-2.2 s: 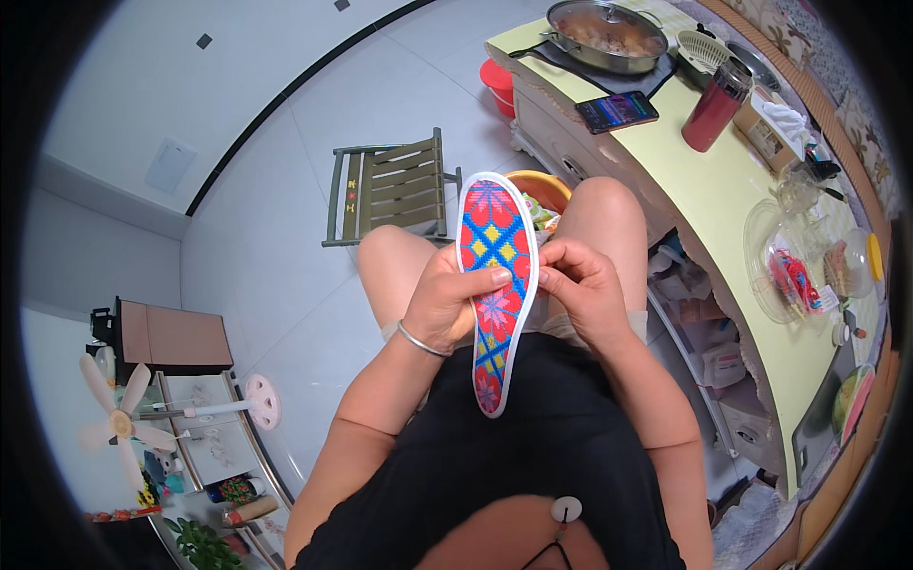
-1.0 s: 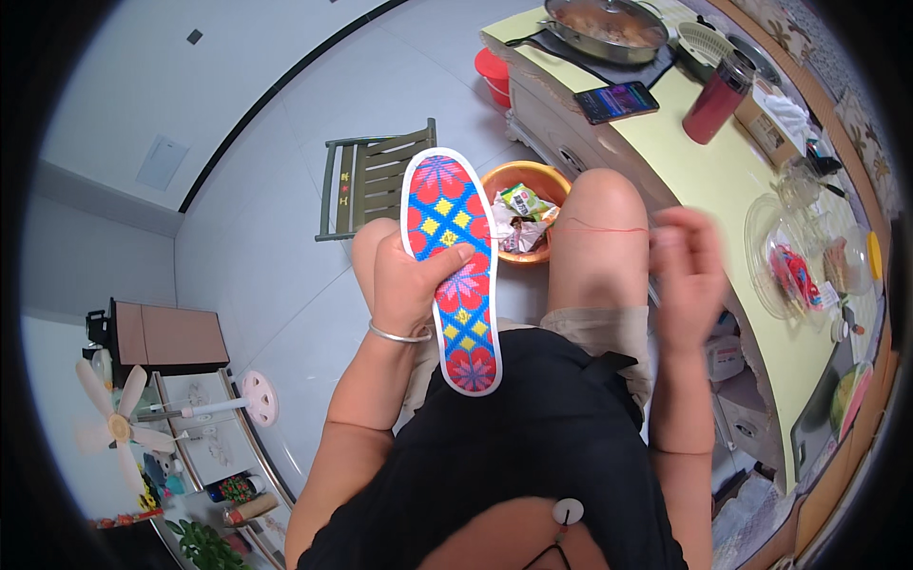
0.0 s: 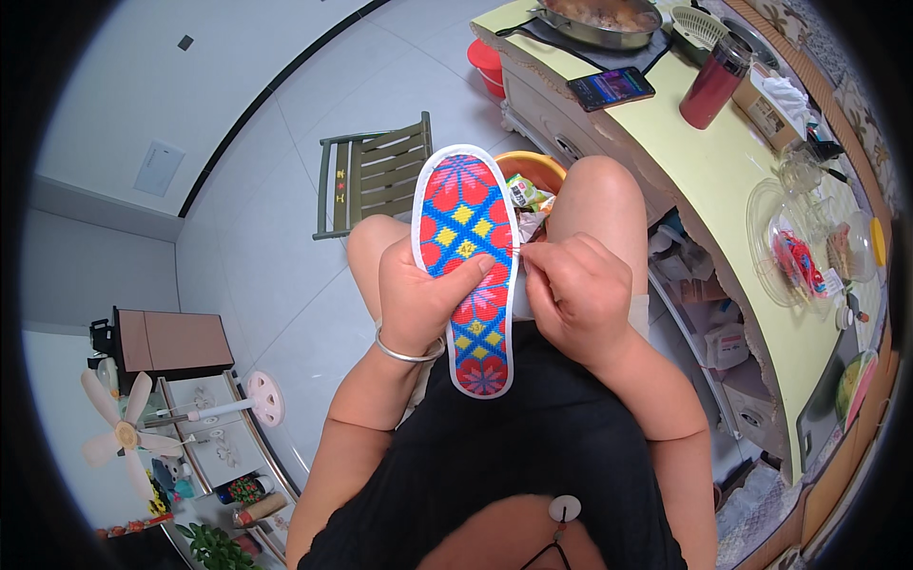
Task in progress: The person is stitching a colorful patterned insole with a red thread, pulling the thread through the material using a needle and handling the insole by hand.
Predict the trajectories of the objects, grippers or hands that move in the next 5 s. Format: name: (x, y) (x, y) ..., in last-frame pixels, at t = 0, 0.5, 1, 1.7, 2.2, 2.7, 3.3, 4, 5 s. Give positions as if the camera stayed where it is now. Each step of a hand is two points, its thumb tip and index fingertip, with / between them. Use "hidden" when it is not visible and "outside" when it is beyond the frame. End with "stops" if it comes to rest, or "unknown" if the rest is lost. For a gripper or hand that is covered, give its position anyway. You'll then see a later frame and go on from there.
colorful embroidered insole: (472, 269) (476, 269) (488, 265) (493, 283) (367, 250) (451, 255) (442, 296) (442, 299) (489, 283)
needle with red thread: (518, 251) (519, 253) (512, 249) (575, 227) (781, 246) (620, 231) (461, 277) (443, 289) hidden
left hand: (491, 262)/(477, 226) (497, 260)/(492, 240) (500, 256)/(493, 240) (503, 290)/(500, 235) (360, 232)/(359, 208) (469, 244)/(457, 208) (423, 263)/(441, 275) (442, 274)/(458, 282) (503, 268)/(507, 238)
right hand: (537, 261)/(534, 253) (530, 266)/(533, 261) (521, 256)/(529, 256) (603, 197)/(591, 191) (815, 258)/(814, 264) (642, 209)/(637, 199) (497, 278)/(490, 271) (468, 291)/(463, 286) (536, 269)/(533, 266)

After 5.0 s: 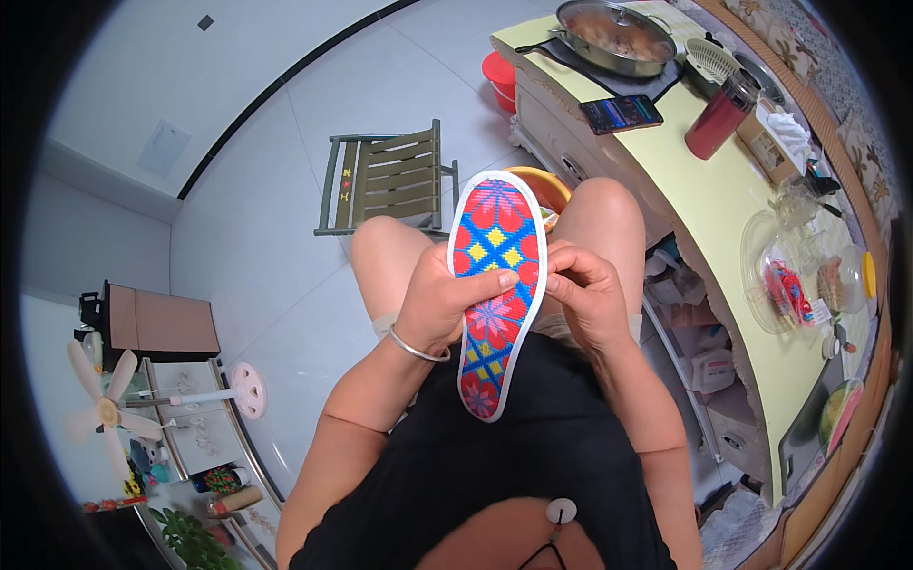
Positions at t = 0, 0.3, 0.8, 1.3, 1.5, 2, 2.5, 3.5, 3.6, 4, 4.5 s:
colorful embroidered insole: (496, 289) (499, 292) (489, 287) (389, 240) (431, 256) (460, 280) (457, 278) (429, 272) (432, 271) (445, 275) (428, 274)
needle with red thread: hidden hidden (529, 258) (522, 254) (519, 252) (513, 249) (507, 260) (608, 157) (621, 172) (499, 227) (665, 223)
left hand: (512, 276)/(516, 248) (515, 281)/(517, 251) (505, 273)/(508, 249) (395, 215)/(391, 209) (441, 241)/(436, 226) (479, 264)/(475, 241) (477, 262)/(471, 239) (448, 251)/(442, 230) (448, 250)/(443, 231) (461, 263)/(458, 239) (441, 256)/(434, 231)
right hand: (541, 280)/(538, 276) (542, 282)/(538, 277) (543, 272)/(544, 251) (850, 297)/(849, 306) (726, 245)/(728, 229) (524, 253)/(514, 245) (519, 266)/(516, 260) (636, 197)/(625, 165) (640, 207)/(628, 176) (510, 262)/(496, 224) (702, 217)/(694, 197)

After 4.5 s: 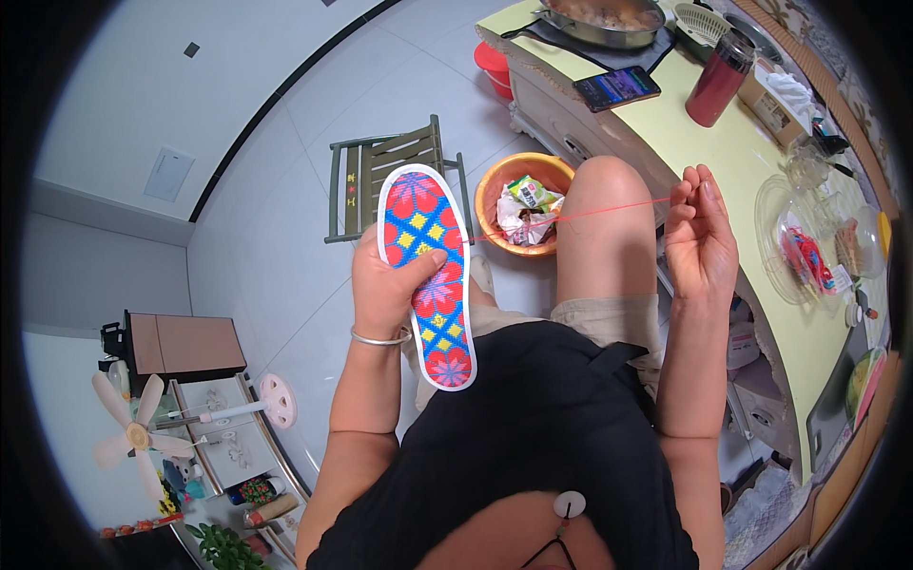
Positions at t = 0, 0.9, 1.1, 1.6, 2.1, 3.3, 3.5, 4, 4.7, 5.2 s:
colorful embroidered insole: (431, 274) (495, 309) (494, 313) (493, 322) (429, 284) (475, 271) (475, 272) (481, 275) (471, 263) (484, 264)
needle with red thread: (671, 198) (536, 293) (536, 294) (541, 285) (620, 257) (520, 249) (520, 250) (522, 253) (515, 251) (542, 243)
left hand: (442, 255)/(432, 230) (490, 315)/(503, 302) (491, 321)/(506, 309) (488, 329)/(500, 310) (440, 279)/(434, 265) (488, 254)/(484, 233) (491, 257)/(486, 236) (497, 263)/(492, 242) (487, 255)/(482, 237) (486, 247)/(486, 216)
right hand: (708, 188)/(698, 167) (565, 292)/(557, 268) (554, 273)/(552, 268) (562, 272)/(555, 262) (647, 222)/(637, 210) (540, 264)/(536, 253) (542, 265)/(535, 252) (533, 275)/(531, 262) (529, 259)/(533, 255) (555, 238)/(553, 239)

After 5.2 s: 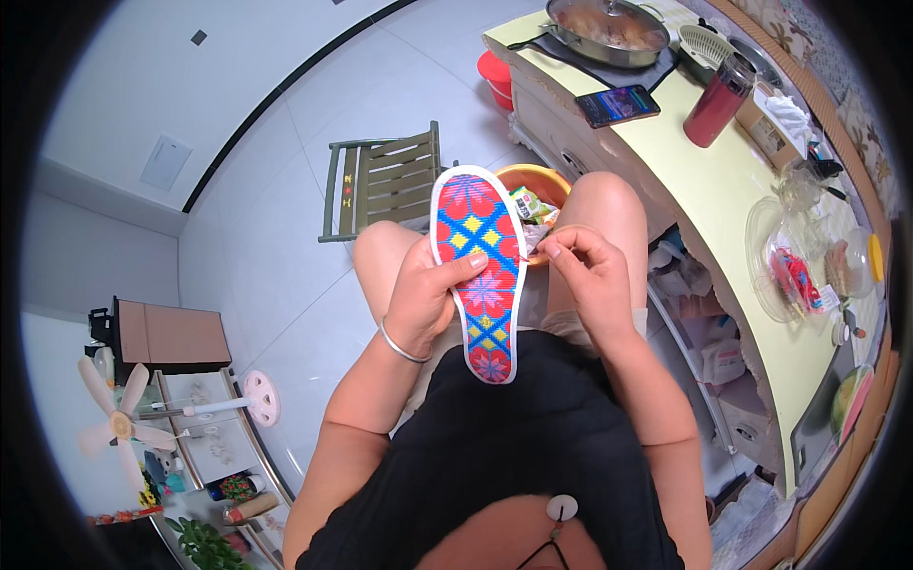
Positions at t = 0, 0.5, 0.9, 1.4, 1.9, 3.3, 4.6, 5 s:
colorful embroidered insole: (481, 271) (496, 274) (504, 283) (356, 245) (442, 290) (487, 285) (562, 237) (604, 233)
needle with red thread: (538, 254) (542, 255) (682, 260) (770, 266) (449, 281) hidden hidden hidden
left hand: (484, 255)/(486, 225) (487, 260)/(488, 233) (516, 293)/(522, 252) (353, 239)/(361, 234) (434, 269)/(451, 278) (495, 267)/(503, 242) (523, 249)/(531, 249) (567, 307)/(567, 298)
right hand: (551, 249)/(549, 250) (551, 251)/(543, 253) (555, 250)/(549, 252) (804, 262)/(803, 260) (476, 284)/(472, 275) (530, 268)/(524, 265) (563, 286)/(560, 277) (597, 271)/(595, 271)

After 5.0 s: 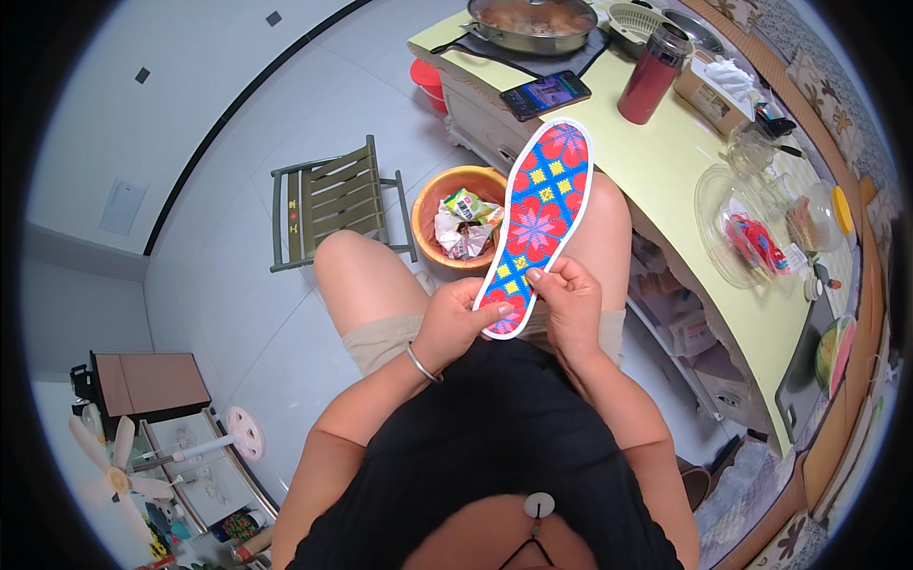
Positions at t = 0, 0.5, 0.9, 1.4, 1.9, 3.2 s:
colorful embroidered insole: (536, 228) (591, 202) (842, 203) (882, 213) (794, 217) (777, 244)
left hand: (509, 308)/(509, 298) (521, 317)/(515, 287) (481, 332)/(480, 309) (480, 339)/(477, 326) (479, 343)/(475, 346) (466, 362)/(471, 354)
right hand: (534, 268)/(533, 268) (594, 247)/(594, 248) (835, 221)/(831, 223) (874, 224)/(871, 226) (798, 233)/(795, 240) (707, 252)/(705, 242)

